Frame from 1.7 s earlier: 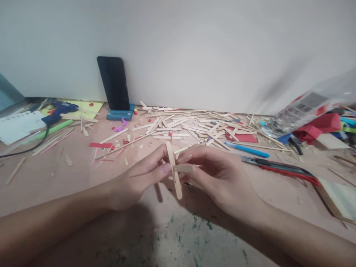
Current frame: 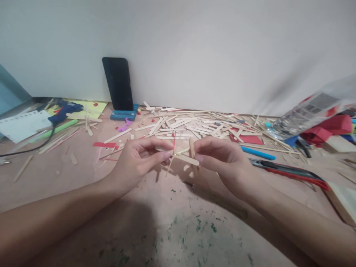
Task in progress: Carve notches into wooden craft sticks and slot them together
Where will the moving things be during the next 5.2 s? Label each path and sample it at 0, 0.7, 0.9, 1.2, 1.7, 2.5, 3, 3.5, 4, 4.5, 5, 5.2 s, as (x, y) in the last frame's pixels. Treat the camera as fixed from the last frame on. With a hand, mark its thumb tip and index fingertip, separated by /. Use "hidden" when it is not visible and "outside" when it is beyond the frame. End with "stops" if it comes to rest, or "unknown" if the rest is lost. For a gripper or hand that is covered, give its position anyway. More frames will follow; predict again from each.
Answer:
crossed pair of wooden craft sticks: (175, 156) (171, 153) (170, 153) (170, 152) (168, 148) (170, 148) (170, 148) (165, 148) (167, 151) (167, 154) (168, 153) (170, 151)
single notched wooden craft stick: (193, 154) (191, 152) (190, 154) (192, 158) (191, 155) (189, 142) (189, 142) (201, 141) (191, 156) (188, 163) (189, 159) (193, 153)
left hand: (173, 153)/(173, 149) (170, 151)/(170, 147) (169, 151)/(169, 147) (168, 150)/(168, 146) (168, 148)/(166, 143) (170, 148)/(165, 146) (170, 149)/(166, 149) (166, 146)/(162, 143) (168, 149)/(167, 146) (169, 151)/(169, 151) (169, 150)/(167, 148) (170, 149)/(167, 146)
right hand: (192, 156)/(194, 154) (192, 156)/(191, 151) (191, 159)/(191, 154) (194, 161)/(194, 157) (192, 157)/(191, 152) (192, 149)/(188, 144) (191, 150)/(189, 147) (199, 148)/(198, 142) (196, 154)/(190, 153) (199, 155)/(189, 161) (198, 153)/(189, 156) (196, 147)/(190, 147)

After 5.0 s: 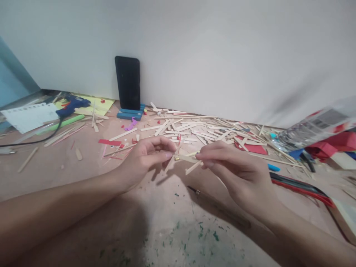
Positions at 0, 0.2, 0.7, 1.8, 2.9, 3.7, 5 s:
crossed pair of wooden craft sticks: (175, 156) (177, 155) (182, 164) (184, 170) (185, 168) (182, 164) (183, 165)
single notched wooden craft stick: (197, 165) (200, 159) (200, 144) (199, 151) (207, 145) (193, 157) (195, 159)
left hand: (176, 154)/(174, 151) (177, 153)/(174, 149) (178, 160)/(178, 161) (182, 166)/(181, 166) (180, 165)/(183, 167) (175, 165)/(176, 170) (175, 167)/(171, 174)
right hand: (205, 159)/(198, 162) (204, 153)/(198, 153) (203, 149)/(204, 145) (196, 158)/(199, 154) (211, 152)/(211, 153) (220, 175)/(201, 177) (209, 181)/(195, 183)

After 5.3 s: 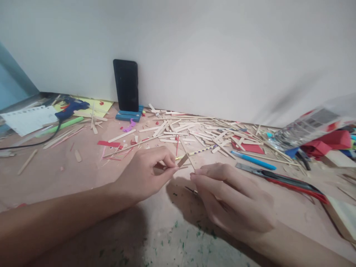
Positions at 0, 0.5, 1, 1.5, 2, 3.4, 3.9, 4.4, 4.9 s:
crossed pair of wooden craft sticks: (180, 165) (180, 166) (179, 165) (179, 169) (180, 176) (178, 169) (177, 169) (178, 167) (182, 173)
single notched wooden craft stick: (189, 158) (188, 158) (187, 159) (195, 173) (192, 184) (184, 166) (185, 167) (174, 163) (183, 167)
left hand: (174, 167)/(170, 174) (174, 168)/(171, 175) (173, 168)/(171, 176) (173, 169)/(175, 176) (178, 173)/(177, 177) (177, 162)/(180, 168) (176, 165)/(183, 165) (180, 169)/(182, 164) (182, 173)/(185, 165)
right hand: (205, 178)/(191, 182) (204, 179)/(190, 183) (210, 178)/(193, 179) (203, 185)/(194, 160) (189, 176)/(180, 156) (184, 167)/(187, 186) (184, 166)/(185, 182) (182, 165)/(188, 186) (179, 175)/(194, 193)

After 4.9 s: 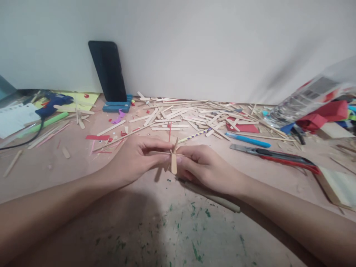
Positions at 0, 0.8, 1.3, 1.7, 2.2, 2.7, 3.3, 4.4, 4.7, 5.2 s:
crossed pair of wooden craft sticks: (174, 158) (171, 150) (174, 151) (174, 151) (175, 156) (176, 156) (172, 162) (181, 148) stops
single notched wooden craft stick: (175, 152) (167, 149) (167, 146) (167, 148) (169, 152) (172, 151) (174, 148) (152, 136) (152, 140) (155, 140)
left hand: (175, 158)/(177, 150) (169, 151)/(168, 149) (169, 151)/(174, 150) (169, 152)/(172, 151) (171, 155)/(180, 156) (175, 153)/(183, 163) (174, 156)/(182, 164) (167, 139)/(162, 146) (166, 140)/(159, 158) (166, 139)/(151, 156)
right hand: (171, 161)/(187, 176) (166, 161)/(169, 156) (170, 161)/(170, 156) (171, 162)/(171, 158) (165, 166)/(169, 168) (165, 168)/(168, 172) (169, 172)/(172, 178) (181, 154)/(178, 162) (180, 153)/(177, 152) (177, 159)/(176, 146)

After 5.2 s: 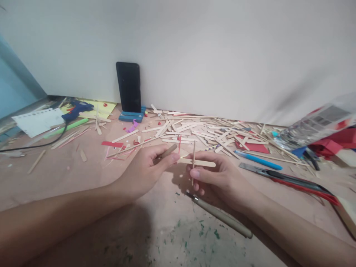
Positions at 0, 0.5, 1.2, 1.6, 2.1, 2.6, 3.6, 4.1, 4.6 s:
crossed pair of wooden craft sticks: (194, 162) (201, 148) (189, 160) (190, 159) (192, 159) (190, 162) (187, 165) stops
single notched wooden craft stick: (167, 153) (154, 141) (173, 161) (171, 159) (172, 150) (180, 151) (182, 155) (183, 155) (180, 151)
left hand: (178, 153)/(163, 168) (164, 140)/(158, 157) (170, 161)/(177, 167) (176, 160)/(177, 168) (171, 153)/(182, 156) (183, 160)/(179, 157) (182, 160)/(178, 160) (183, 162)/(180, 161) (180, 157)/(177, 156)
right hand: (189, 174)/(187, 161) (196, 159)/(198, 158) (186, 166)/(195, 177) (192, 160)/(189, 163) (194, 159)/(192, 157) (194, 160)/(188, 159) (188, 166)/(181, 149) (189, 166)/(184, 157) (189, 165)/(183, 156)

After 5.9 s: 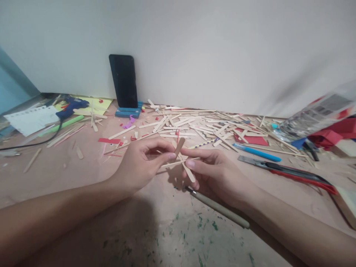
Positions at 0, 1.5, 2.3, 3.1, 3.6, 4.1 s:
left hand: (177, 155)/(176, 155) (179, 157)/(181, 155) (181, 159)/(182, 150) (180, 163)/(184, 158) (178, 159)/(183, 157) (161, 157)/(177, 148)
right hand: (185, 161)/(179, 153) (182, 161)/(172, 155) (185, 156)/(175, 145) (193, 162)/(174, 156) (186, 164)/(173, 158) (191, 160)/(180, 161)

